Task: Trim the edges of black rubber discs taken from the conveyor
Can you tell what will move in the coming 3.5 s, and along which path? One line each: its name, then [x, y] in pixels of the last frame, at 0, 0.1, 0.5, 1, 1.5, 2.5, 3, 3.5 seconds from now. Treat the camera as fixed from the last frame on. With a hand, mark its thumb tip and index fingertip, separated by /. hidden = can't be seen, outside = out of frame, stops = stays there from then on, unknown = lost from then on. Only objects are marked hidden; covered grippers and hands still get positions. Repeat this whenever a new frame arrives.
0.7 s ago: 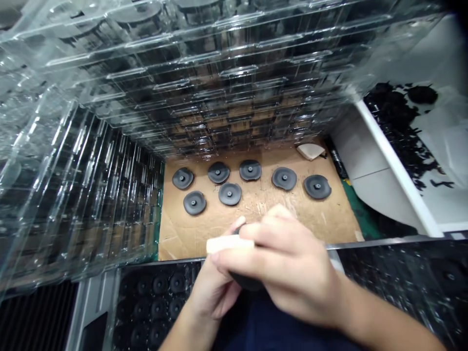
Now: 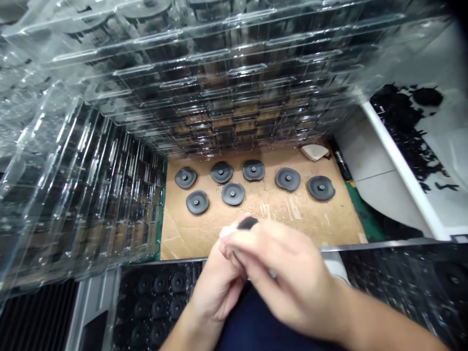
black rubber disc: [247, 234] [241, 244] [248, 246] [245, 249] [259, 254] [252, 239] [273, 251] [295, 293]
white wedge sanding sponge: [228, 234] [241, 268] [266, 255] [274, 218] [245, 230] [262, 263] [302, 260] hidden
left hand: [248, 248]/[244, 217] [251, 247]/[242, 216] [246, 258]/[244, 219] [226, 254]/[246, 224] [238, 259]/[257, 224] [259, 246]/[252, 213] [273, 257]/[263, 213] [281, 252]/[310, 275]
right hand: [262, 248]/[241, 236] [248, 261]/[225, 261] [270, 255]/[251, 255] [276, 219]/[265, 213] [281, 232]/[257, 230] [262, 255]/[241, 259] [312, 256]/[289, 255] [295, 266]/[273, 283]

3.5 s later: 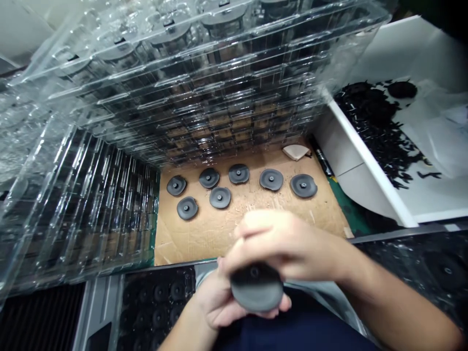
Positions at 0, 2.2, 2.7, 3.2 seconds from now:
black rubber disc: [257, 285] [224, 256] [228, 257] [224, 258]
white wedge sanding sponge: hidden [245, 216] [215, 230] hidden
left hand: [245, 248]/[275, 269] [207, 265]/[239, 234] [227, 256]/[233, 233] [212, 257]/[233, 232]
right hand: [244, 257]/[228, 273] [249, 223]/[235, 217] [223, 233]/[204, 240] [219, 234]/[198, 246]

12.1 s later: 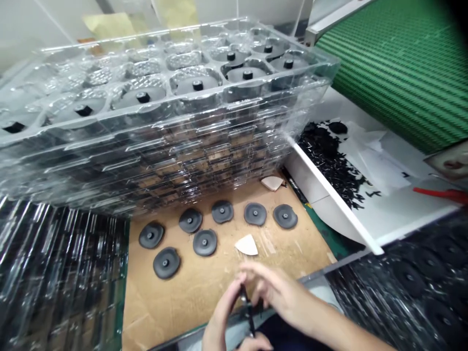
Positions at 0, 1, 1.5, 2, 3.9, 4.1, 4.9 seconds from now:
black rubber disc: [247, 308] [231, 286] [242, 295] outside [215, 338] [196, 308] [198, 328]
white wedge sanding sponge: [246, 245] [213, 295] [266, 305] [224, 328] hidden [228, 286] outside
right hand: [248, 279]/[239, 269] [234, 307]/[210, 301] [266, 306]/[246, 310] [236, 307]/[216, 332] [206, 308]/[180, 333] [231, 273]/[222, 274] outside

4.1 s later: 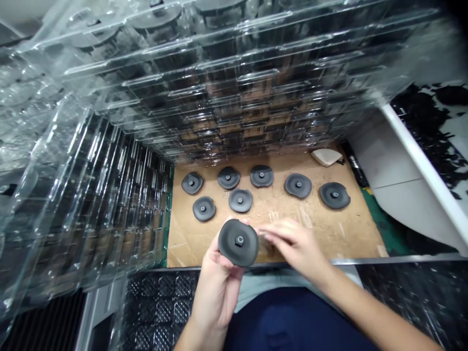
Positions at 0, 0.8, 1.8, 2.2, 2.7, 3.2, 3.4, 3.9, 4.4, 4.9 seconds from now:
black rubber disc: [238, 243] [245, 258] [237, 230] [238, 242] [241, 246] [249, 265] [253, 268] [247, 269] [247, 263] [271, 321]
white wedge sanding sponge: [264, 237] [244, 288] [281, 229] [267, 245] [270, 247] [272, 238] [278, 245] [284, 276] [278, 236] [261, 270]
left hand: [230, 254]/[234, 221] [252, 265]/[247, 228] [228, 244]/[223, 210] [237, 254]/[226, 216] [237, 251]/[229, 210] [229, 272]/[245, 228] [236, 272]/[255, 235] [232, 287]/[245, 231] [246, 280]/[239, 225] [236, 306]/[295, 297]
right hand: [266, 228]/[256, 227] [260, 281]/[234, 275] [279, 247]/[265, 228] [273, 271]/[253, 259] [275, 261]/[255, 252] [290, 266]/[268, 260] [290, 271]/[269, 267] [295, 273]/[272, 269] [284, 250]/[262, 244] [295, 304]/[270, 298]

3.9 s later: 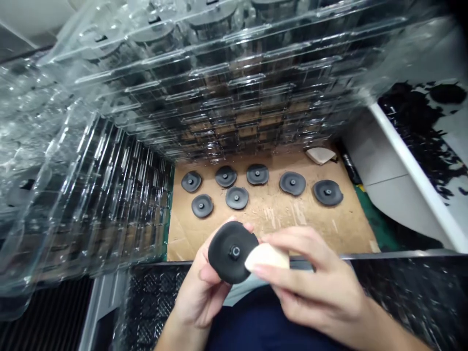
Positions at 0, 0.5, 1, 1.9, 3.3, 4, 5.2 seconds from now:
black rubber disc: [233, 253] [234, 247] [251, 295] [233, 265] [259, 273] hidden [245, 252]
white wedge sanding sponge: [268, 259] [262, 224] [246, 254] [295, 243] hidden [243, 266] [254, 277]
left hand: [217, 265]/[234, 221] [229, 260]/[229, 215] [219, 281]/[276, 278] [208, 278]/[242, 233] [256, 270]/[273, 250] unknown
right hand: [278, 258]/[256, 253] [267, 236]/[247, 230] [274, 283]/[253, 277] [296, 237]/[281, 244] [263, 253]/[233, 264] [283, 268]/[252, 265] [248, 272]/[225, 274]

